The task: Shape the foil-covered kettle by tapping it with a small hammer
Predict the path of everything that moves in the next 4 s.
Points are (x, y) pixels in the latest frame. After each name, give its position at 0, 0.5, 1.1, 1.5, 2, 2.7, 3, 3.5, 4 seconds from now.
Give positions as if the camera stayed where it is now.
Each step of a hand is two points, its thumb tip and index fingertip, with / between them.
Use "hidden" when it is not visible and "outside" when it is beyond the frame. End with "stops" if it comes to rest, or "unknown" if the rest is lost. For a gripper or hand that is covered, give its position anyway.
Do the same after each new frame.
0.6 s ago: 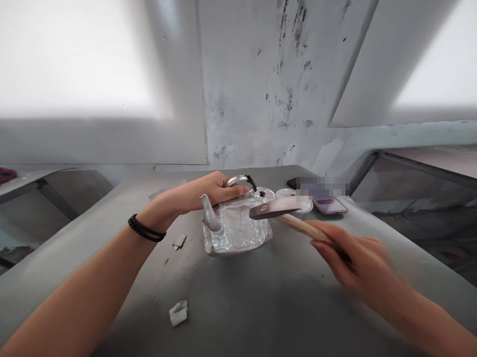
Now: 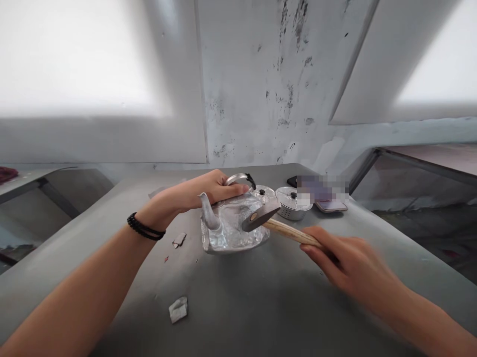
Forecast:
foil-covered silver kettle: (233, 224) (233, 222) (229, 221) (229, 219) (233, 215) (220, 235) stops
small wooden-handled hammer: (285, 230) (313, 229) (285, 236) (287, 226) (323, 199) (310, 224) (348, 217) (287, 227) (326, 206)
left hand: (251, 195)/(220, 200) (248, 193)/(219, 199) (244, 194)/(216, 198) (250, 189)/(224, 200) (244, 183)/(230, 201) (250, 203)/(230, 213) (254, 204)/(225, 207) (256, 194)/(235, 212) (256, 194)/(236, 211)
right hand: (307, 249)/(304, 244) (318, 244)/(320, 249) (309, 251)/(311, 251) (307, 246)/(310, 249) (334, 222)/(311, 228) (316, 244)/(307, 248) (334, 238)/(318, 238) (309, 249)/(308, 259) (329, 235)/(315, 244)

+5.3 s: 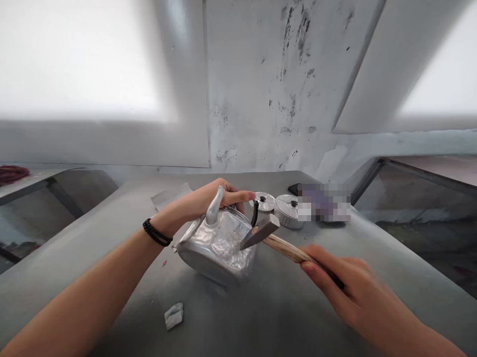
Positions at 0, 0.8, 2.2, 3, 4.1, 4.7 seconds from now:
small wooden-handled hammer: (285, 248) (286, 247) (282, 254) (290, 249) (297, 256) (286, 257)
right hand: (301, 266)/(298, 277) (305, 269)/(303, 278) (304, 275)/(303, 292) (310, 274)/(305, 286) (318, 272)/(308, 260) (307, 278)/(301, 266)

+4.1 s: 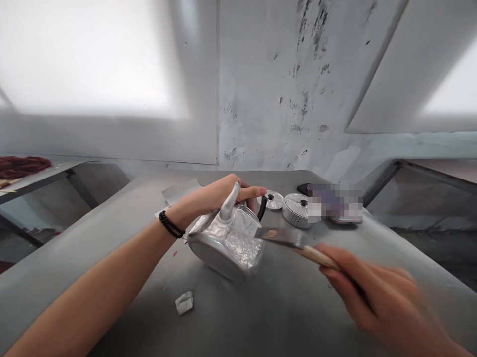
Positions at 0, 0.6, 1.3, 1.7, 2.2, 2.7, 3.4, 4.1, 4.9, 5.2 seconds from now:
small wooden-handled hammer: (307, 252) (296, 252) (334, 217) (320, 225) (319, 227) (296, 233) (320, 226) (330, 224) (290, 249) (298, 247)
right hand: (329, 269)/(318, 257) (317, 274)/(311, 262) (341, 239)/(315, 247) (334, 248)/(319, 262) (325, 251)/(323, 263) (310, 253)/(320, 270) (324, 250)/(320, 256) (328, 252)/(314, 255) (309, 266)/(298, 269) (315, 270)/(307, 278)

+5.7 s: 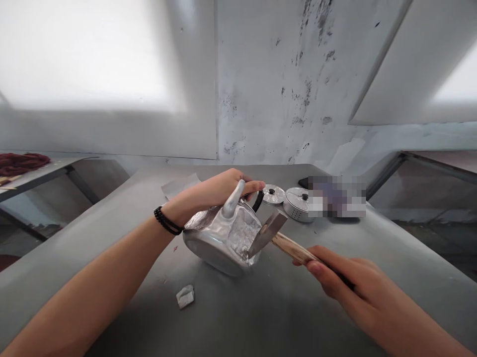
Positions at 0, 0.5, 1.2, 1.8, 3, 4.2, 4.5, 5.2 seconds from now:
small wooden-handled hammer: (289, 247) (308, 231) (306, 234) (296, 235) (303, 232) (294, 244) stops
right hand: (307, 264)/(309, 289) (323, 258)/(305, 263) (317, 257)/(312, 269) (313, 254)/(310, 267) (315, 252)/(312, 263) (313, 263)/(306, 275) (313, 263)/(305, 277) (314, 262)/(304, 269)

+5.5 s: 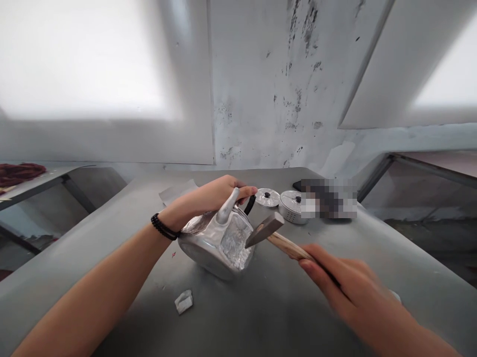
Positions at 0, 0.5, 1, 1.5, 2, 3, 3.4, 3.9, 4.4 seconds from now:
foil-covered silver kettle: (218, 241) (220, 240) (218, 241) (218, 241) (220, 241) (238, 212) (239, 216) (251, 222) (252, 225)
small wooden-handled hammer: (286, 246) (298, 236) (295, 240) (285, 250) (311, 236) (323, 203) (314, 213) (307, 211) (335, 198)
left hand: (263, 193)/(237, 203) (263, 195)/(237, 204) (264, 193)/(237, 203) (264, 197)/(238, 203) (265, 197)/(236, 201) (253, 162)/(234, 182) (259, 186)/(238, 197) (258, 192)/(246, 204) (258, 195)/(247, 205)
right hand: (304, 263)/(304, 278) (308, 255)/(309, 268) (309, 259)/(307, 269) (304, 268)/(314, 289) (314, 261)/(305, 272) (329, 228)/(319, 226) (317, 235)/(310, 232) (317, 235)/(309, 228) (330, 229)/(316, 219)

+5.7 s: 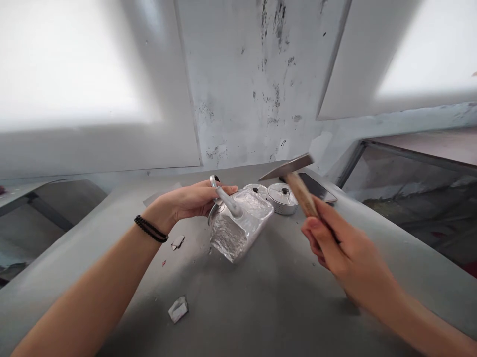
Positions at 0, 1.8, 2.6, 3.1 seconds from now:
foil-covered silver kettle: (238, 224) (199, 280) (202, 285) (203, 291)
small wooden-handled hammer: (300, 193) (289, 299) (329, 338) (319, 313)
left hand: (242, 192)/(232, 203) (256, 250)/(243, 254) (262, 256)/(243, 257) (272, 260)/(258, 258)
right hand: (305, 219)/(291, 203) (313, 309)/(309, 282) (319, 317)/(310, 287) (326, 310)/(313, 283)

